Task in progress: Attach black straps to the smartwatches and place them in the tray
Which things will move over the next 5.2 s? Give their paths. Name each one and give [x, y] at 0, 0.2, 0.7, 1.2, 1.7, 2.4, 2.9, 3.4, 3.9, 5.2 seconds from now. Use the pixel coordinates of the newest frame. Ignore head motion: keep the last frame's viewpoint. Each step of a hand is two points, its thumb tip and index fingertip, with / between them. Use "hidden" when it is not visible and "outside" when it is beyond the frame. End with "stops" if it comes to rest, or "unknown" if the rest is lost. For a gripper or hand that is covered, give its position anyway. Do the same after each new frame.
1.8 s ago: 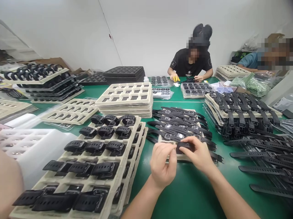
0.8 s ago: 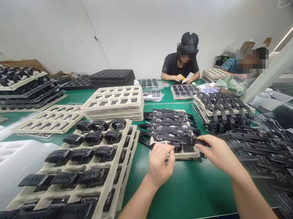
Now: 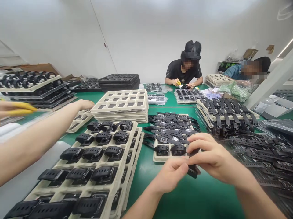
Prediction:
black smartwatch with strap: [193, 164] [178, 160] [186, 162] [186, 153] [189, 153] [184, 155] [182, 156] [182, 157] [183, 171] [188, 154]
left hand: [187, 162]/[199, 173] [177, 148]/[183, 157] [181, 150]/[183, 160] [184, 157]/[182, 148] [186, 157]/[186, 153] [179, 150]/[183, 149] [184, 156]/[187, 150] [187, 159]/[188, 150] [186, 153]/[190, 164] [188, 159]/[189, 155]
right hand: [194, 153]/[187, 163] [202, 169]/[194, 159] [200, 158]/[190, 159] [188, 143]/[190, 156] [192, 141]/[191, 154] [186, 147]/[181, 158] [186, 148]/[177, 153] [184, 149]/[176, 154] [185, 150]/[183, 158] [190, 146]/[187, 142]

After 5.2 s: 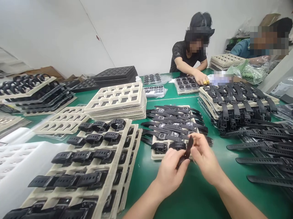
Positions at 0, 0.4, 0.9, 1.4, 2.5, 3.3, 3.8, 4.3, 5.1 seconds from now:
black smartwatch with strap: [185, 157] [184, 156] [180, 153] [176, 158] [182, 159] [185, 160] [185, 157] [186, 157] [182, 158]
left hand: [187, 159]/[189, 154] [182, 162]/[184, 148] [178, 157]/[185, 154] [169, 147]/[172, 151] [184, 155]/[187, 149] [182, 155]/[183, 149] [183, 157]/[179, 148] [183, 156]/[182, 148] [182, 158]/[181, 149]
right hand: [188, 145]/[186, 139] [188, 144]/[183, 147] [180, 153]/[174, 148] [177, 162]/[172, 152] [190, 155]/[185, 139] [192, 152]/[186, 150] [191, 151]/[185, 152] [189, 150]/[184, 147] [187, 152]/[184, 148]

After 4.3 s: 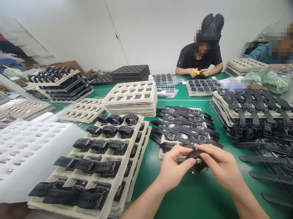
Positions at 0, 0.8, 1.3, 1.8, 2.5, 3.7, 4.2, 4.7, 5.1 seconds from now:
black smartwatch with strap: [197, 161] [190, 161] [190, 160] [189, 160] [188, 160] [200, 167] [202, 168] [215, 151] [207, 152]
left hand: [195, 159]/[193, 151] [194, 161]/[193, 152] [197, 164]/[196, 153] [196, 163]/[196, 152] [197, 164]/[195, 153] [196, 162]/[197, 158] [191, 161]/[197, 161] [189, 159]/[195, 158] [186, 158]/[193, 159]
right hand: [201, 154]/[195, 149] [199, 155]/[195, 151] [198, 158]/[196, 156] [200, 160]/[197, 160] [198, 160]/[196, 159] [199, 151]/[195, 151] [192, 161]/[193, 156] [213, 144]/[213, 142] [205, 151]/[203, 152]

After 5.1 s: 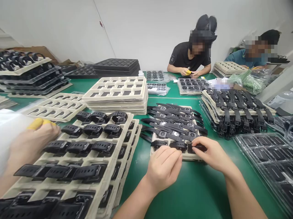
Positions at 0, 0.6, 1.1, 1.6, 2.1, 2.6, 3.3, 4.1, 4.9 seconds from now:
black smartwatch with strap: [192, 134] [192, 134] [212, 143] [171, 160] [177, 163] [186, 163] [189, 161] [185, 159] [181, 161]
left hand: [178, 156]/[185, 156] [173, 152]/[179, 155] [165, 148]/[171, 147] [171, 143]/[175, 150] [166, 141]/[168, 151] [189, 165]/[186, 155] [192, 165]/[190, 157] [183, 160]/[188, 150] [186, 162]/[190, 150]
right hand: [195, 148]/[193, 148] [202, 136]/[201, 132] [226, 139]/[224, 143] [203, 160]/[204, 160] [191, 152]/[185, 150] [188, 152]/[191, 165] [191, 147]/[197, 162] [194, 145]/[192, 161] [189, 156]/[181, 166]

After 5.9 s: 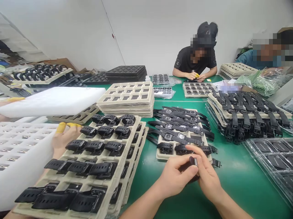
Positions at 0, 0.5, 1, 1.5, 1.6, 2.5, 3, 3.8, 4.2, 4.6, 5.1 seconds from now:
black smartwatch with strap: [190, 167] [188, 184] [193, 187] [193, 188] [193, 188] [198, 157] [194, 155] [189, 169] [195, 162] stops
left hand: [199, 167]/[203, 164] [198, 164]/[200, 176] [199, 165]/[203, 178] [200, 169]/[204, 187] [199, 170]/[204, 187] [190, 164]/[198, 166] [187, 162]/[195, 158] [179, 156]/[188, 152] [189, 159]/[189, 154] [188, 157]/[190, 150] [191, 164]/[191, 157]
right hand: [198, 154]/[188, 150] [200, 149]/[196, 154] [205, 142]/[202, 148] [207, 139]/[203, 144] [206, 140]/[203, 145] [200, 148]/[190, 153] [195, 154]/[184, 154] [185, 165]/[181, 159] [199, 155]/[195, 153] [196, 155]/[193, 153] [197, 157]/[193, 158]

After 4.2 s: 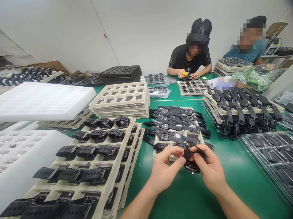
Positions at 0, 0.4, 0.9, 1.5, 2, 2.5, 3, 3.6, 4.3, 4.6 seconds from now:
black smartwatch with strap: [190, 161] [190, 160] [190, 161] [191, 164] [191, 164] [190, 164] [191, 162] [190, 161] [181, 159] [181, 159]
left hand: [184, 159]/[185, 154] [184, 157]/[185, 149] [187, 164]/[187, 157] [187, 163]/[188, 155] [188, 165]/[187, 157] [189, 162]/[184, 150] [191, 164]/[186, 151] [183, 155]/[183, 150] [172, 150]/[175, 147] [173, 150]/[177, 148]
right hand: [194, 155]/[191, 152] [191, 154]/[189, 153] [193, 157]/[189, 158] [199, 159]/[199, 139] [204, 156]/[195, 157] [197, 154]/[189, 156] [201, 154]/[192, 155] [218, 155]/[196, 144] [197, 150]/[201, 150] [201, 150]/[204, 149]

